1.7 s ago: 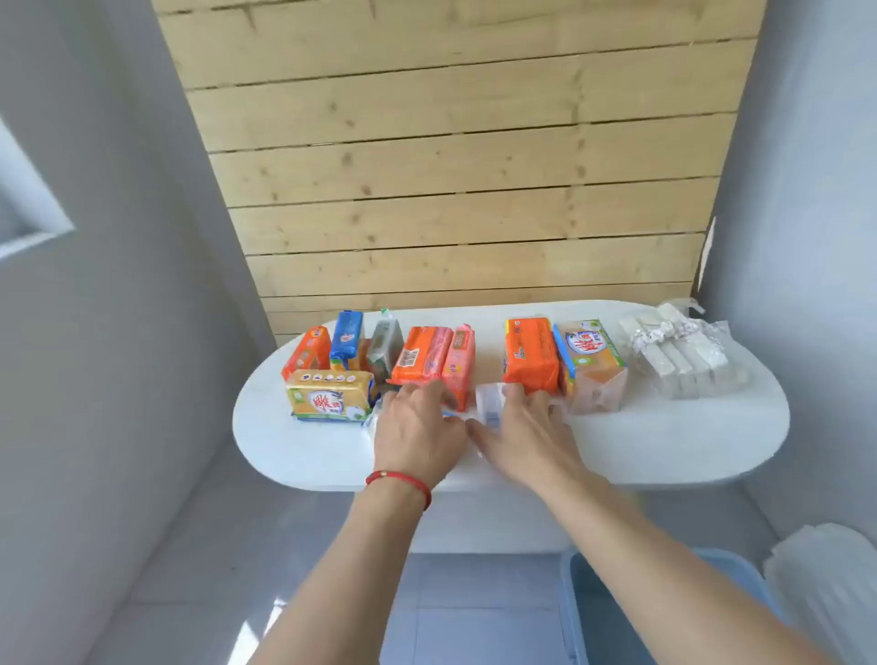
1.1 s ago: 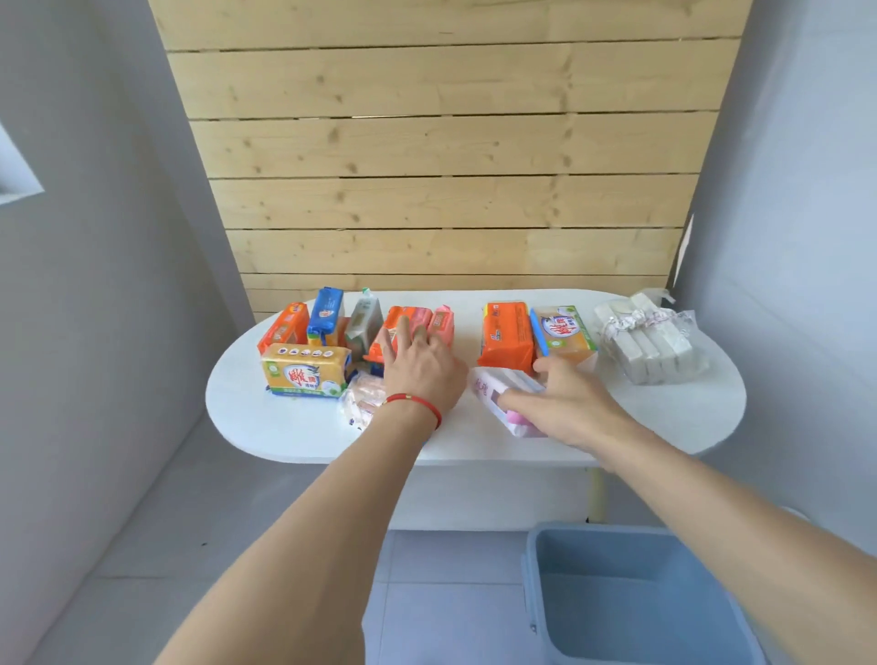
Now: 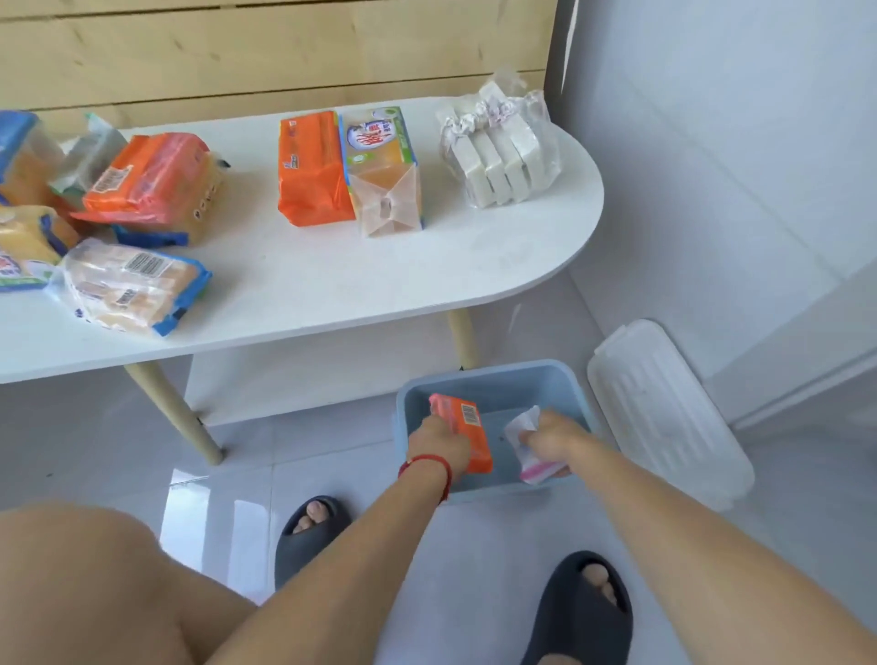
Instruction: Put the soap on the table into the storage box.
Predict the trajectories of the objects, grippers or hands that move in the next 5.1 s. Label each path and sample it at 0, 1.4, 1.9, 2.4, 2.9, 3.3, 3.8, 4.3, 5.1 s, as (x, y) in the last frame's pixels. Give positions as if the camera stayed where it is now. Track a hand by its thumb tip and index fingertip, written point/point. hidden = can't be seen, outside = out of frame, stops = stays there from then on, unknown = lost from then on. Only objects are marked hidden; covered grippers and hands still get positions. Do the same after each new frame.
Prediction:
white and pink soap pack: (530, 446) (480, 488) (483, 489) (483, 477) (477, 464) stops
orange and pink soap bar: (462, 431) (440, 463) stops
orange and pink soap bar: (144, 177) (144, 177) (144, 177) (144, 177) (144, 177) (144, 177) (151, 156) (127, 144) (432, 416)
yellow soap bar with blue edges: (189, 208) (189, 208) (189, 208) (189, 208) (189, 208) (189, 208) (202, 210) (218, 213) (534, 427)
left hand: (464, 442)/(446, 435) (409, 433)/(402, 435) (410, 434)/(401, 437) (411, 435)/(401, 437) (305, 401)/(319, 362) (24, 222)/(54, 196) (153, 178)/(110, 180) (129, 134)/(148, 191) (458, 413)/(428, 434)
right hand: (531, 436)/(525, 435) (453, 463)/(436, 434) (467, 474)/(438, 430) (462, 453)/(434, 421) (349, 394)/(353, 418) (144, 208)/(146, 199) (168, 187)/(147, 188) (203, 186)/(178, 189) (558, 437)/(552, 436)

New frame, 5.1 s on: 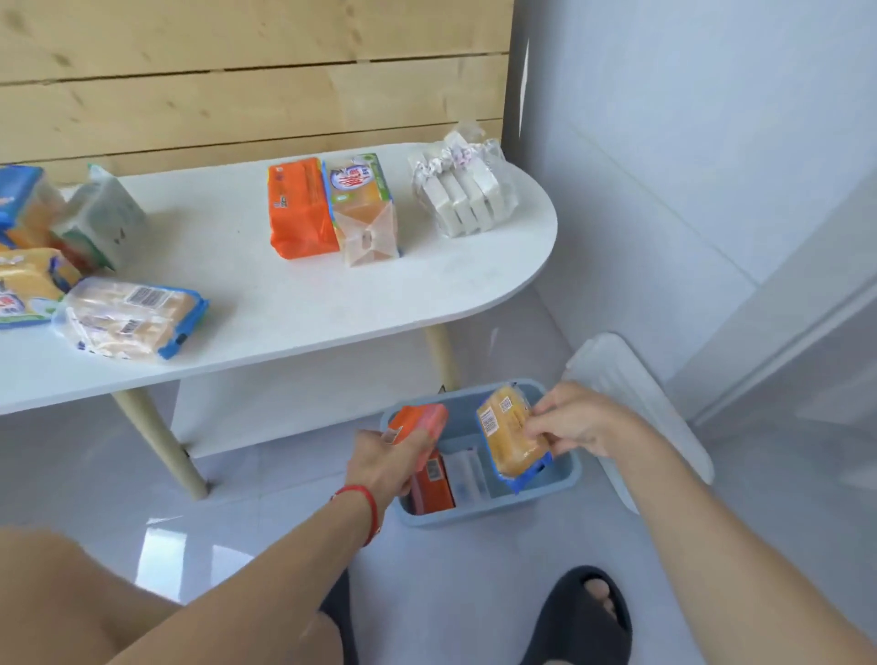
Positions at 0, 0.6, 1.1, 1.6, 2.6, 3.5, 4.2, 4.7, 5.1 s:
orange and pink soap bar: (417, 426) (412, 445) (415, 451) (444, 467) (424, 476) stops
yellow soap bar with blue edges: (513, 435) (500, 466) (497, 467) (498, 462) (498, 462) (498, 462) (498, 462) hidden hidden
yellow soap bar with blue edges: (27, 285) (27, 285) (27, 285) (27, 285) (27, 285) (29, 301) (256, 384) (452, 458) (467, 468)
yellow soap bar with blue edges: (23, 206) (23, 206) (23, 206) (23, 206) (23, 206) (0, 194) (362, 279) (511, 443) (503, 455)
left hand: (440, 421)/(414, 446) (435, 445)/(395, 449) (436, 451)/(397, 452) (397, 485)/(378, 469) (190, 344)/(212, 326) outside (245, 384)/(224, 401) (450, 444)/(435, 453) (459, 454)/(447, 460)
right hand: (534, 441)/(529, 441) (511, 465)/(509, 458) (509, 459)/(499, 436) (452, 463)/(453, 459) (237, 369)/(227, 372) outside (410, 278)/(404, 247) (534, 455)/(531, 439) (521, 472)/(523, 460)

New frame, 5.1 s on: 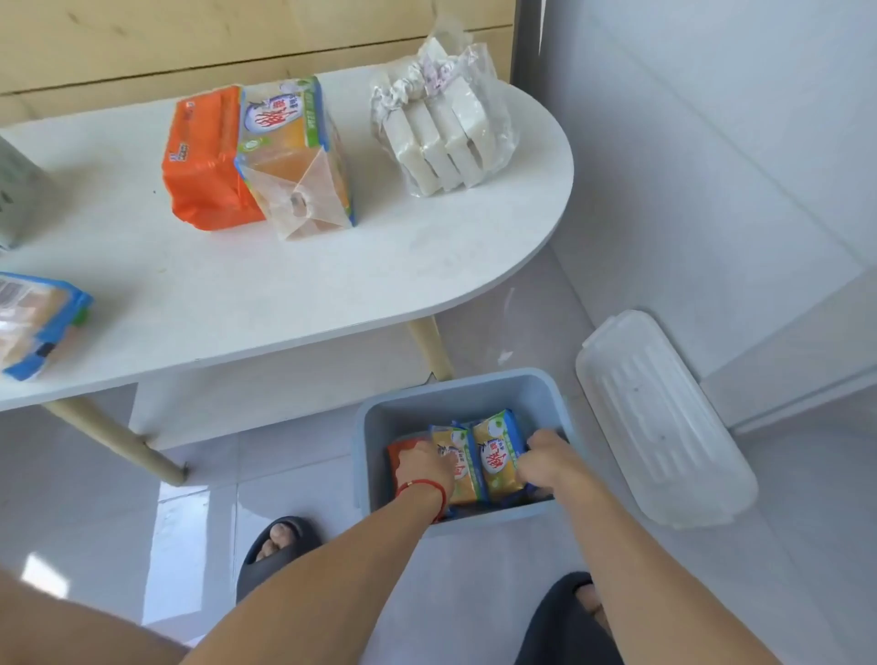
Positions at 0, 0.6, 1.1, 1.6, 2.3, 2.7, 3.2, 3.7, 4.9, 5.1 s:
orange soap bar: outside outside outside outside outside outside (351, 474) (389, 502) (371, 499) (372, 503)
white and green soap pack: (16, 192) (16, 192) (16, 192) (16, 192) (31, 190) (117, 204) (466, 413) (420, 432) stops
left hand: (449, 451)/(435, 455) (439, 478)/(442, 427) (375, 445)/(394, 422) outside outside outside (339, 499)/(326, 446) (398, 518)/(360, 504) (356, 518)/(331, 516) (356, 513)/(333, 515)
right hand: (519, 475)/(523, 459) (492, 477)/(490, 417) (432, 419)/(445, 422) outside (15, 203)/(6, 156) (65, 227)/(63, 180) (481, 428)/(465, 400) (454, 453)/(434, 419) (454, 464)/(410, 443) (460, 461)/(402, 440)

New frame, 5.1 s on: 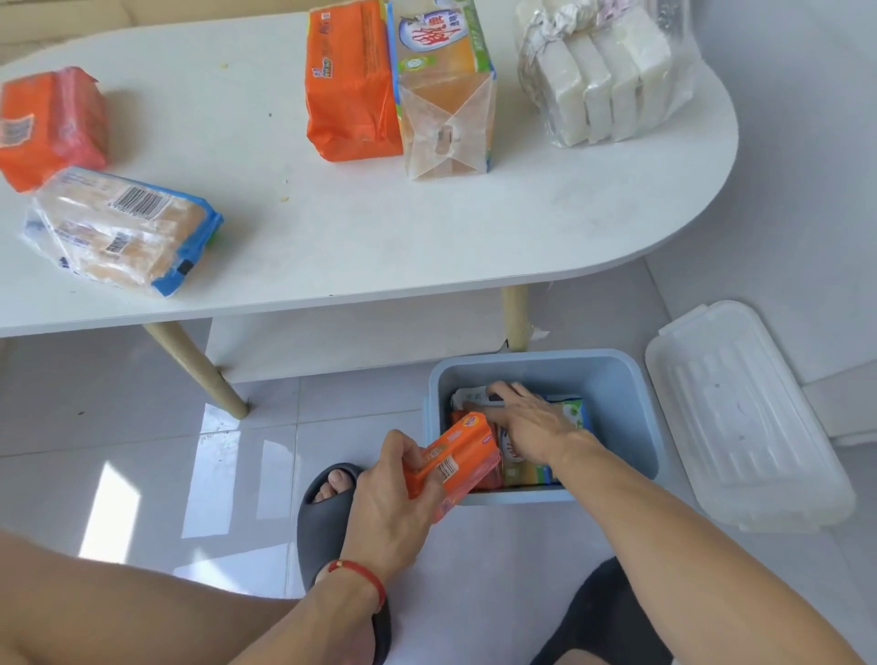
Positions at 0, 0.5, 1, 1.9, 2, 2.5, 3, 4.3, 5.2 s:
orange soap bar: (452, 463) (522, 411) (553, 395) stops
orange and pink soap bar: (51, 126) (51, 126) (51, 126) (51, 126) (51, 126) (51, 126) (51, 126) (498, 388) (600, 402)
left hand: (435, 470)/(417, 470) (498, 415)/(505, 407) (444, 419)/(438, 372) (447, 427)/(437, 374) (449, 426)/(439, 376) (409, 402)/(428, 396) outside (542, 444)/(471, 357) (501, 458)/(497, 421)
right hand: (523, 433)/(466, 405) (537, 434)/(519, 395) (606, 412)/(598, 386) (528, 417)/(539, 387) (522, 416)/(534, 391) (455, 429)/(444, 407) (97, 242)/(104, 164) (493, 408)/(501, 418) (614, 425)/(614, 404)

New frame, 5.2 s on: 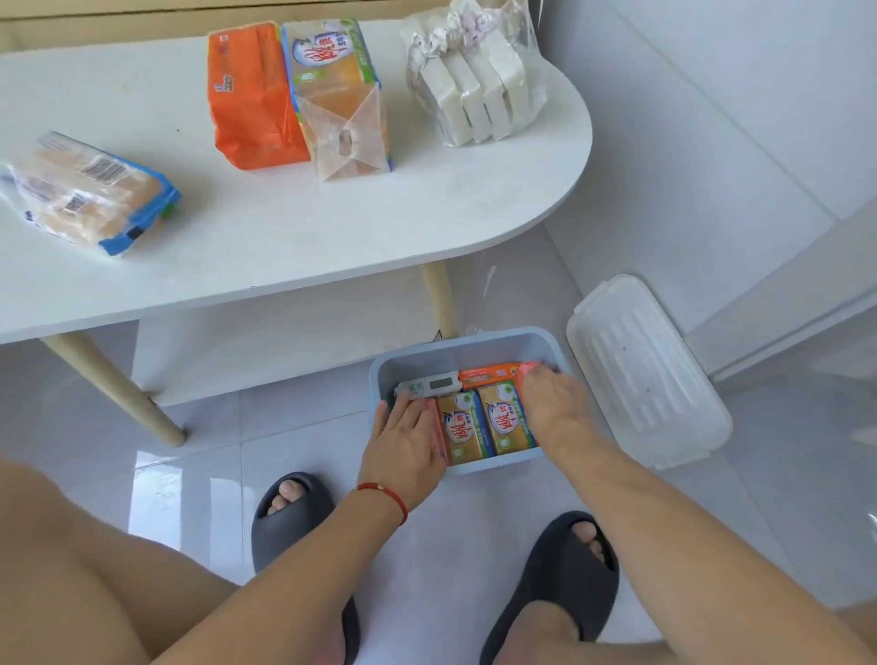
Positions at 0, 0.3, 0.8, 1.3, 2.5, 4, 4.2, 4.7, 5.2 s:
orange and pink soap bar: (528, 374) (532, 401) (527, 383) (523, 386) (532, 407) stops
large orange soap pack: (255, 95) (255, 95) (255, 95) (255, 95) (255, 95) (239, 139) (258, 171) (362, 328) (391, 411)
large yellow soap multipack: (337, 99) (337, 99) (337, 99) (337, 99) (337, 99) (337, 114) (349, 136) (467, 237) (534, 342)
left hand: (443, 435)/(437, 403) (429, 436)/(429, 397) (433, 434)/(431, 399) (434, 434)/(432, 402) (427, 444)/(438, 418) (278, 144)/(221, 103) (304, 156)/(229, 102) (392, 321)/(318, 197) (419, 395)/(374, 352)
right hand: (541, 392)/(540, 374) (536, 408)/(532, 383) (530, 417)/(542, 376) (525, 419)/(541, 375) (482, 430)/(487, 411) (332, 162)/(374, 88) (341, 169)/(405, 120) (462, 256)/(480, 230) (540, 351)/(534, 343)

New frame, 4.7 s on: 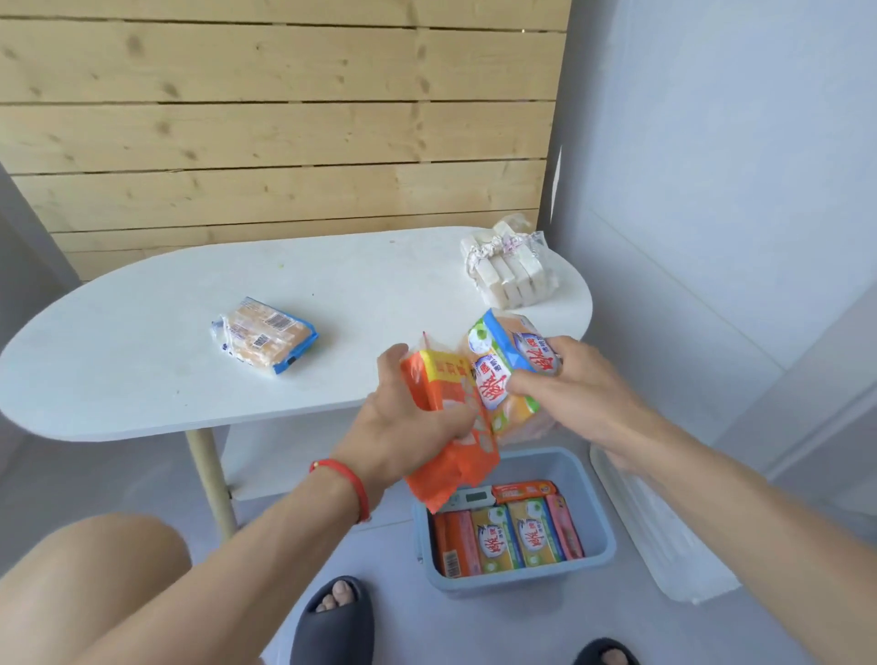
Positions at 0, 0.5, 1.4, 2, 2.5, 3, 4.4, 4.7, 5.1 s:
large orange soap pack: (445, 426) (441, 507) (461, 535) stops
large yellow soap multipack: (513, 373) (558, 452) (501, 534) (492, 534) (498, 540) stops
clear soap pack with blue end: (265, 335) (265, 335) (265, 335) (265, 335) (265, 335) (266, 331) (487, 478) (459, 490) (468, 493)
left hand: (469, 422)/(418, 345) (467, 492)/(430, 456) (480, 549)/(448, 498) (460, 559)/(455, 493) (434, 482)/(444, 471) (188, 327)/(209, 310) (431, 521)/(428, 496) (433, 503)/(436, 471) (462, 506)/(459, 469)
right hand: (509, 384)/(518, 368) (564, 460)/(559, 455) (517, 546)/(516, 536) (480, 549)/(488, 482) (461, 483)/(459, 475) (256, 340)/(278, 316) (512, 479)/(503, 465) (488, 491)/(467, 464) (489, 500)/(473, 471)

